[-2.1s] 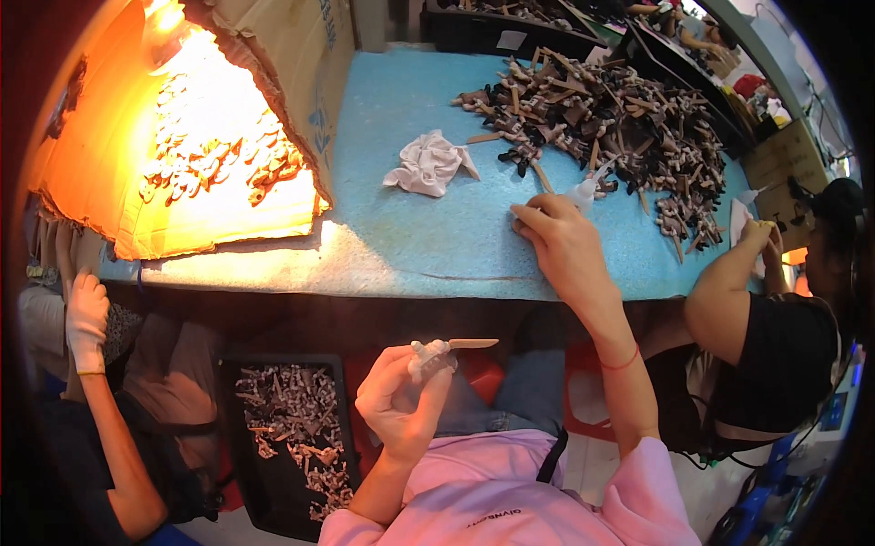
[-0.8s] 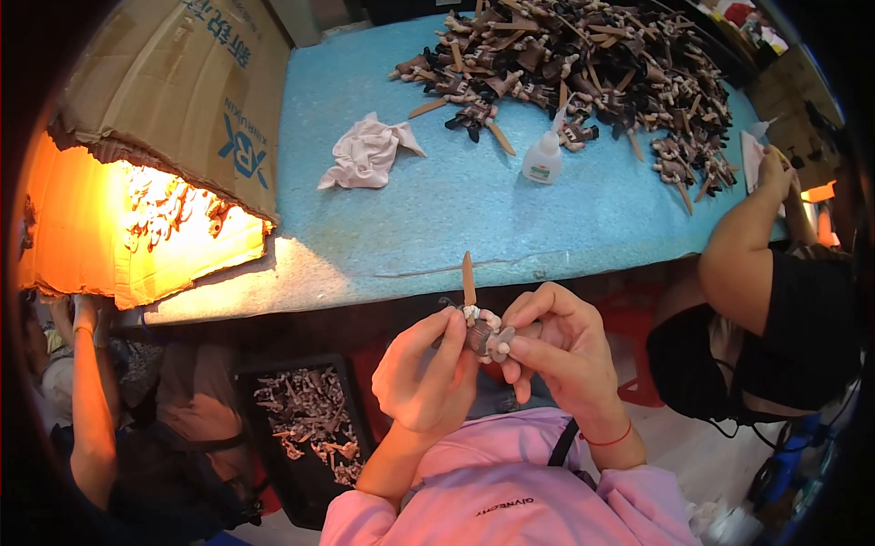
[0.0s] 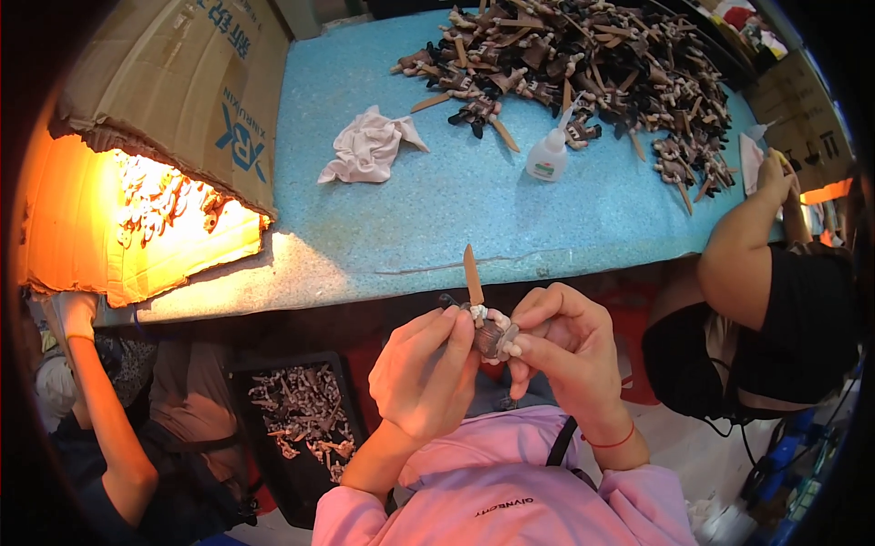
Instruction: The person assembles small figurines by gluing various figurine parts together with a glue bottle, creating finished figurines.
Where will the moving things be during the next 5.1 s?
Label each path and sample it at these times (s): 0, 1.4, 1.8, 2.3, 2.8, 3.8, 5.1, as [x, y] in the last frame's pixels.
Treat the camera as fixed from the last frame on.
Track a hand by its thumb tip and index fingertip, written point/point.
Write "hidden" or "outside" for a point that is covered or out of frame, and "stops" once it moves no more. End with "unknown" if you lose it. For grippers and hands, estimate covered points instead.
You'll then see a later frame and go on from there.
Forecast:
brown figurine with sword: [492, 336] [519, 343] [525, 348] [531, 354] [527, 345] [504, 330] [540, 348]
left hand: [464, 342]/[464, 318] [505, 363]/[507, 304] [498, 375]/[522, 307] [507, 375]/[532, 312] [495, 376]/[529, 305] [467, 318]/[531, 295] [514, 366]/[514, 324]
right hand: [518, 345]/[519, 328] [539, 359]/[548, 346] [550, 360]/[550, 311] [544, 366]/[538, 290] [546, 363]/[538, 240] [559, 322]/[585, 250] [551, 376]/[572, 337]

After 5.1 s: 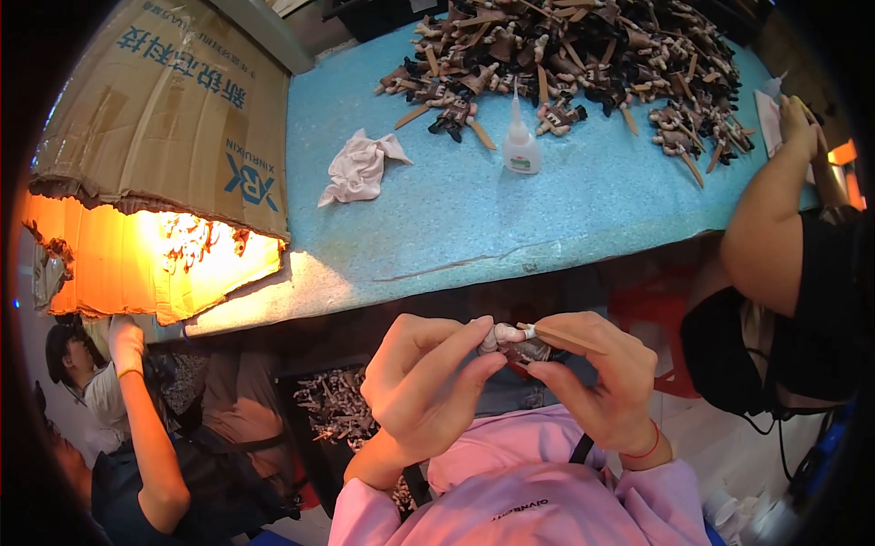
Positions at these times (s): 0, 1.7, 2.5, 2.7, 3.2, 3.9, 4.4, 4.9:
brown figurine with sword: [511, 343] [530, 348] [529, 334] [508, 328] [519, 318] [521, 311] [532, 319] [528, 317]
left hand: [493, 360]/[479, 320] [505, 363]/[505, 281] [533, 367]/[527, 309] [515, 358]/[498, 301] [514, 333]/[520, 295] [513, 326]/[515, 289] [530, 337]/[526, 294] [526, 330]/[526, 294]
right hand: [526, 371]/[541, 332] [542, 355]/[547, 322] [534, 367]/[532, 285] [515, 354]/[507, 288] [526, 336]/[522, 276] [523, 340]/[526, 267] [530, 346]/[531, 278] [527, 342]/[530, 276]

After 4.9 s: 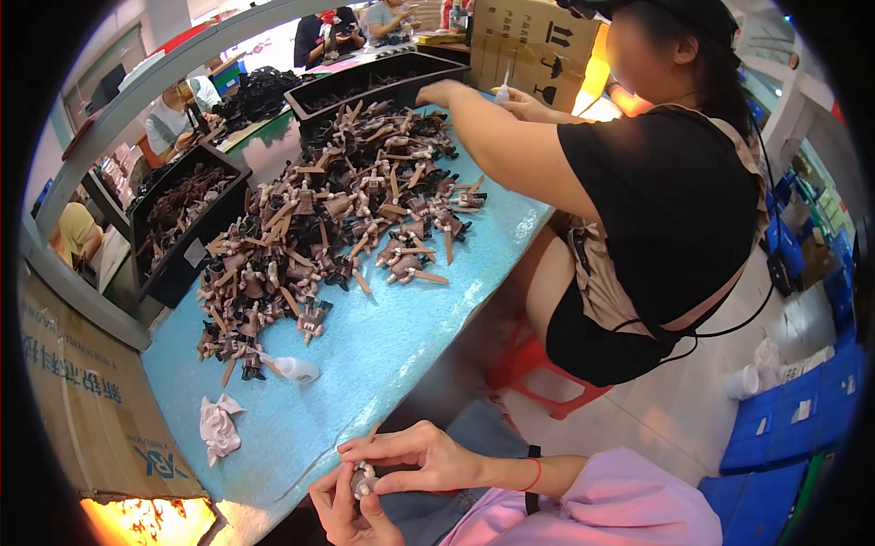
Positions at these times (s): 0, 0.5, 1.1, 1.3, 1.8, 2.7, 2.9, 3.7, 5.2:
brown figurine with sword: [362, 479] [365, 489] [381, 481] [384, 479] [357, 475] [375, 459] [316, 311] hidden hidden
brown figurine with sword: [313, 318] [313, 318] [313, 318] [313, 318] [313, 318] [313, 318] [313, 318] [313, 318] [357, 484]
left hand: [363, 489]/[350, 467] [364, 496]/[351, 474] [394, 488]/[365, 469] [397, 487]/[366, 465] [330, 488]/[380, 463] [342, 483]/[394, 469] [347, 497]/[387, 481] [366, 498]/[399, 487] [348, 503]/[338, 478]
right hand: [378, 493]/[346, 454] [382, 502]/[348, 465] [402, 492]/[363, 457] [401, 491]/[361, 453] [381, 482]/[351, 412] [376, 417]/[370, 412] [299, 257]/[315, 256] [314, 311]/[301, 302] [317, 380]/[312, 353]

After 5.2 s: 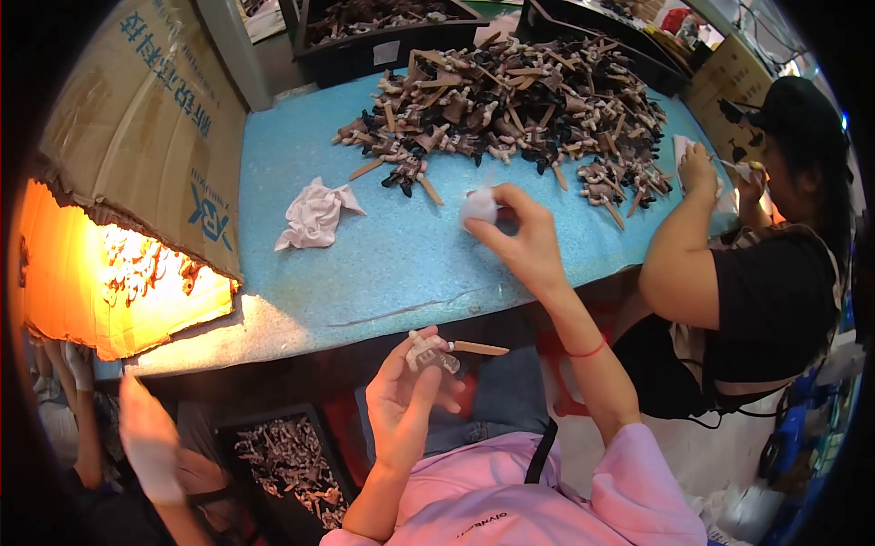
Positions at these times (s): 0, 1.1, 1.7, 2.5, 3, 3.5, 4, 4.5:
translucent glue bottle: [479, 209] [541, 406] [532, 415] [555, 405] [550, 411] [548, 417] [555, 411] [555, 412]
brown figurine with sword: [431, 354] [416, 360] [418, 363] [419, 371] [421, 378] stops
left hand: [430, 368]/[429, 336] [414, 368]/[394, 353] [415, 370]/[395, 355] [417, 376]/[398, 353] [417, 379]/[400, 363] [418, 385]/[398, 365] [423, 382]/[399, 371] [425, 384]/[400, 370]
right hand: [469, 230]/[481, 202] [527, 425]/[549, 385] [525, 435]/[544, 394] [540, 428]/[556, 385] [534, 433]/[553, 392] [531, 438]/[551, 398] [538, 437]/[559, 396] [535, 432]/[559, 393]

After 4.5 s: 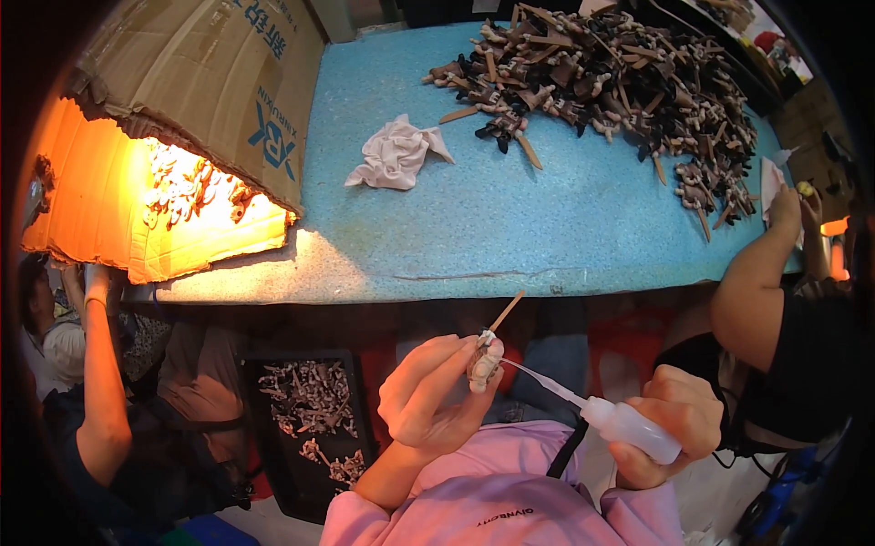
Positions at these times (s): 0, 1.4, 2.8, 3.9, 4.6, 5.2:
translucent glue bottle: [629, 427] [609, 436] [659, 339] [701, 335] [680, 369] [634, 411]
brown figurine with sword: [484, 360] [480, 356] [376, 223] [383, 222] stops
brown figurine with sword: [505, 124] [505, 124] [505, 124] [504, 111] [541, 284] [513, 312]
left hand: [490, 363]/[470, 344] [490, 369]/[470, 350] [385, 240]/[368, 227] [508, 141]/[487, 131] [530, 293]/[517, 275] [504, 324]/[485, 314]
right hand: [595, 441]/[633, 405] [580, 451]/[616, 416] [680, 362]/[654, 335] [724, 350]/[689, 336] [662, 383]/[679, 352] [598, 425]/[642, 387]

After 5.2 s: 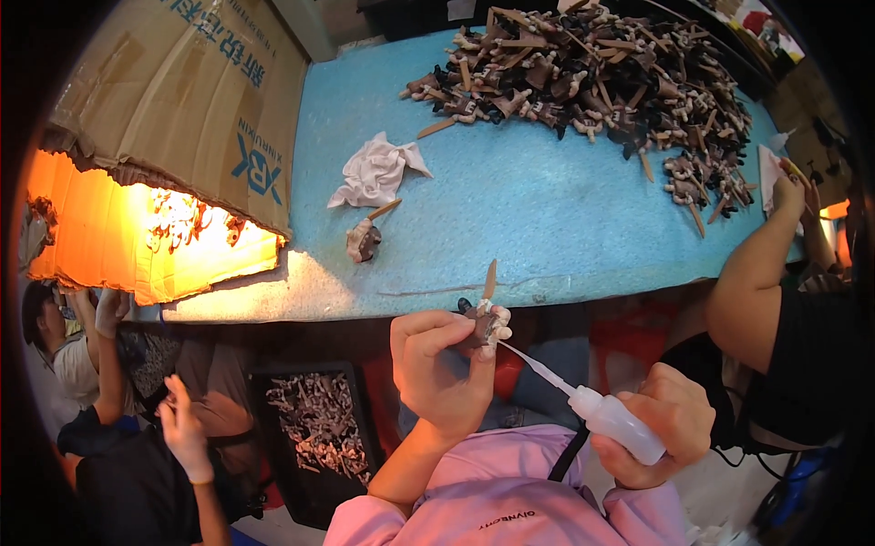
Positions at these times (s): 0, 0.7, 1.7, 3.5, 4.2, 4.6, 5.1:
translucent glue bottle: [615, 422] [608, 429] [621, 434] [617, 442] [596, 448] [601, 441] [599, 438]
brown figurine with sword: [485, 326] [484, 333] [479, 355] [471, 361] stops
left hand: [486, 335]/[462, 328] [482, 348]/[460, 333] [498, 371]/[456, 352] [493, 359]/[453, 352] stops
right hand: [580, 436]/[622, 398] [581, 446]/[616, 409] [586, 448]/[623, 415] [586, 469]/[621, 422] [567, 469]/[602, 424] [566, 457]/[606, 421] [570, 456]/[608, 418]

